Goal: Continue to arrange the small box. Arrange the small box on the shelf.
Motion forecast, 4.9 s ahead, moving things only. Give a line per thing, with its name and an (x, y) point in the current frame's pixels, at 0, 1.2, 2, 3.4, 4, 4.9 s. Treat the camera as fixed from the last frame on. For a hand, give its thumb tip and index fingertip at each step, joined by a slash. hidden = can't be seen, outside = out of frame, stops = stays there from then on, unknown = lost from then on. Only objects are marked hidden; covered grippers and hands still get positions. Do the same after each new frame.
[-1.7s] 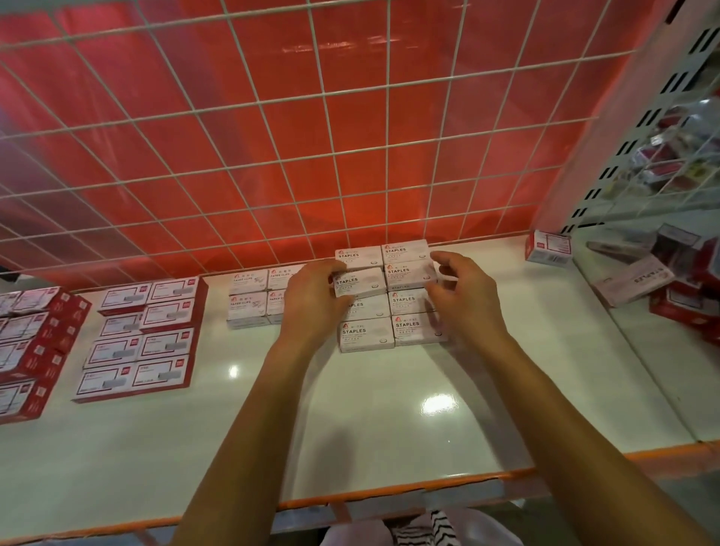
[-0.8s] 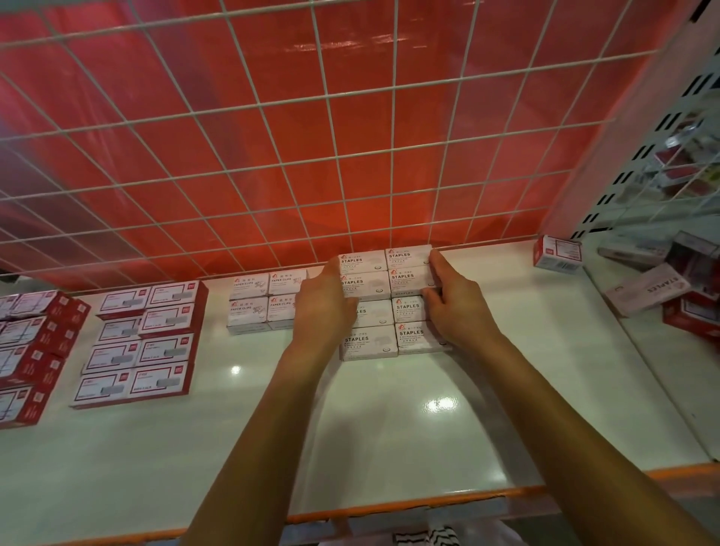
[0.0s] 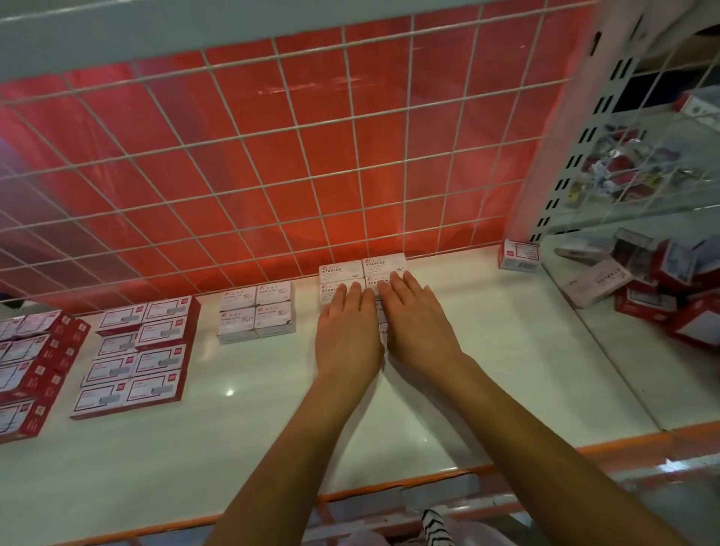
small red and white box: (519, 256) (528, 256) (466, 318) (263, 422) (341, 388) (342, 361)
white staples box: (596, 281) (587, 288) (538, 315) (290, 413) (368, 394) (398, 303)
left hand: (375, 315)/(367, 269) (512, 271)/(514, 252) (468, 332)/(452, 299) (274, 439)/(276, 394) (346, 408)/(347, 366) (337, 380)/(329, 339)
right hand: (379, 320)/(378, 271) (601, 296)/(593, 256) (543, 332)/(539, 292) (313, 421)/(303, 381) (383, 399)/(358, 364) (406, 318)/(408, 292)

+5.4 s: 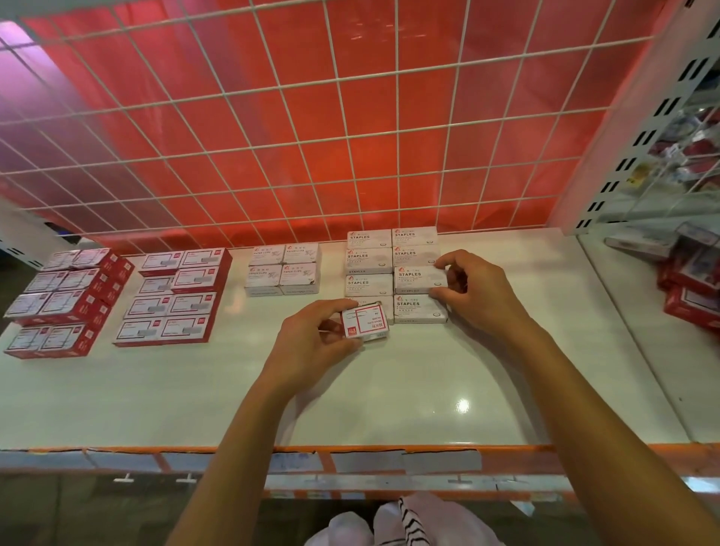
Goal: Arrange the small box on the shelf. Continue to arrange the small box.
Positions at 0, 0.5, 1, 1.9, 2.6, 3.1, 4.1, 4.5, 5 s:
small red and white box: (366, 322) (363, 312) (349, 312) (210, 315) (97, 341) (25, 342) (34, 332) stops
left hand: (358, 339)/(353, 299) (358, 328)/(351, 290) (333, 327)/(324, 290) (213, 329)/(192, 297) (75, 362)/(82, 324) outside/(8, 323) (13, 353)/(15, 317) (21, 350)/(4, 296) (25, 352)/(17, 319)
right hand: (430, 289)/(436, 266) (433, 286)/(431, 261) (352, 332)/(355, 296) (213, 345)/(214, 315) (88, 357)/(83, 322) (66, 370)/(63, 348) (57, 355)/(70, 334) (56, 354)/(68, 336) (54, 347)/(71, 326)

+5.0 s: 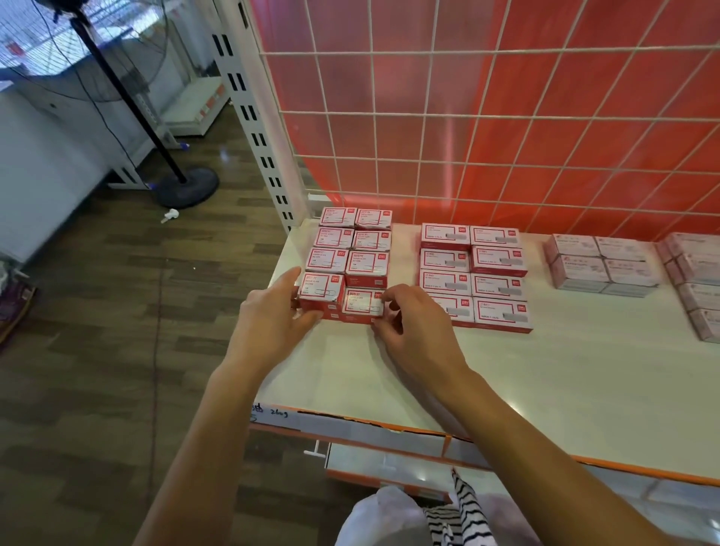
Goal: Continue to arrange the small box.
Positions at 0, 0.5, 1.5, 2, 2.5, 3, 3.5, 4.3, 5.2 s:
left hand: (326, 311)/(314, 274) (432, 305)/(414, 263) outside outside outside outside outside outside outside
right hand: (371, 312)/(377, 291) (455, 308)/(458, 284) outside outside outside outside outside outside outside

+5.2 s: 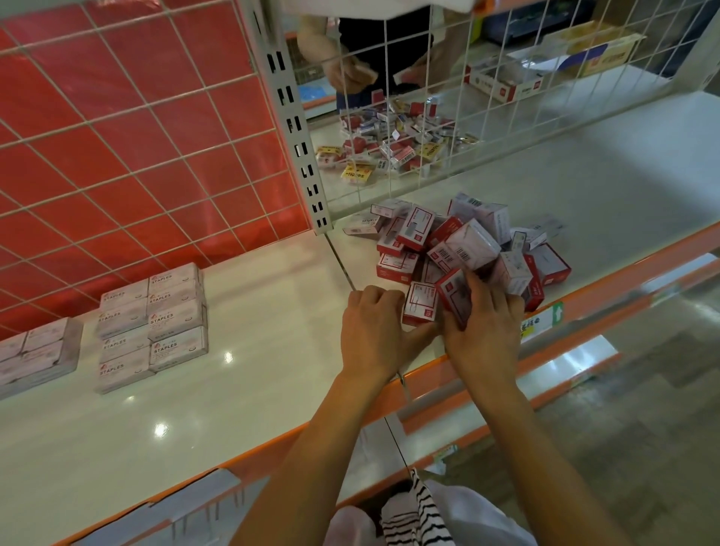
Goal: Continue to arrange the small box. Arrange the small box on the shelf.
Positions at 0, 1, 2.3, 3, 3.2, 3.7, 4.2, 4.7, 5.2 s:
small red and white box: (421, 303) (401, 325) (118, 472) (21, 496) (8, 498) (0, 485) outside outside outside
long red and white staples box: (454, 294) (432, 300) (129, 456) (55, 455) (61, 446) (45, 451) outside outside outside
left hand: (441, 316)/(408, 298) (417, 339)/(404, 300) (125, 493)/(132, 432) (5, 525)/outside outside outside outside outside outside
right hand: (443, 309)/(472, 269) (429, 315)/(440, 283) (162, 457)/(117, 411) (86, 462)/(78, 417) (89, 450)/(83, 407) (72, 457)/(69, 408) outside outside outside

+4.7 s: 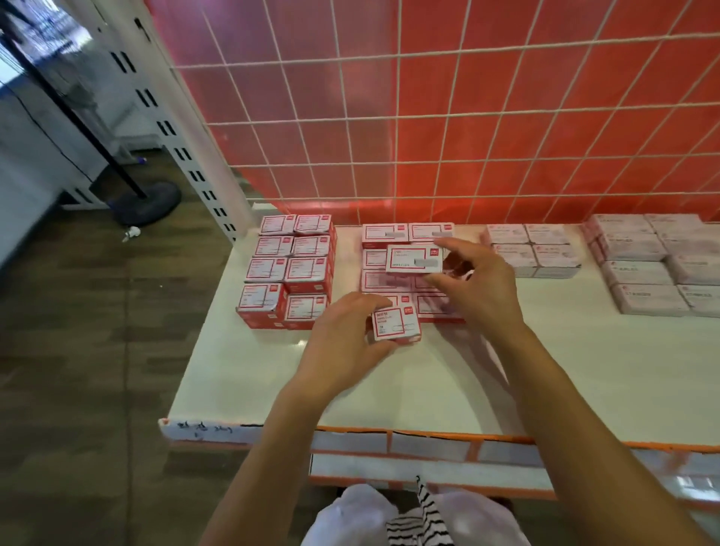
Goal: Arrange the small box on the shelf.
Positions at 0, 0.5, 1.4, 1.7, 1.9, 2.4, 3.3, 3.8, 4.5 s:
small red and white box: (396, 322) (393, 321) (405, 324) (399, 322) (388, 322) (355, 320) (307, 301) stops
long red and white staples box: (414, 259) (435, 267) (438, 276) stops
left hand: (405, 337)/(390, 293) (400, 336)/(388, 290) (414, 338)/(399, 293) (406, 336)/(393, 291) (395, 334)/(380, 290) (366, 333)/(350, 291) (294, 353)/(289, 337) (298, 358)/(292, 342) (299, 360)/(296, 346)
right hand: (430, 275)/(438, 237) (446, 279)/(458, 243) (446, 285)/(455, 258) (448, 284)/(468, 251) (430, 308)/(422, 270) (362, 332)/(360, 299) (307, 315)/(319, 278) (308, 315)/(322, 279) (290, 316)/(322, 277)

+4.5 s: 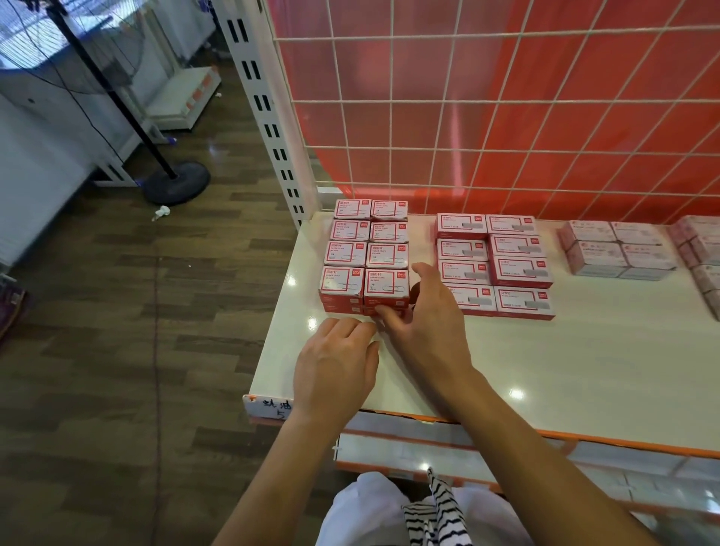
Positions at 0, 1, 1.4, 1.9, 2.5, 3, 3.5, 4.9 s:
left hand: (377, 346)/(374, 332) (514, 381)/(507, 357) (706, 438)/(711, 405) outside outside outside outside outside
right hand: (372, 302)/(405, 264) (544, 373)/(545, 336) outside outside outside outside outside outside

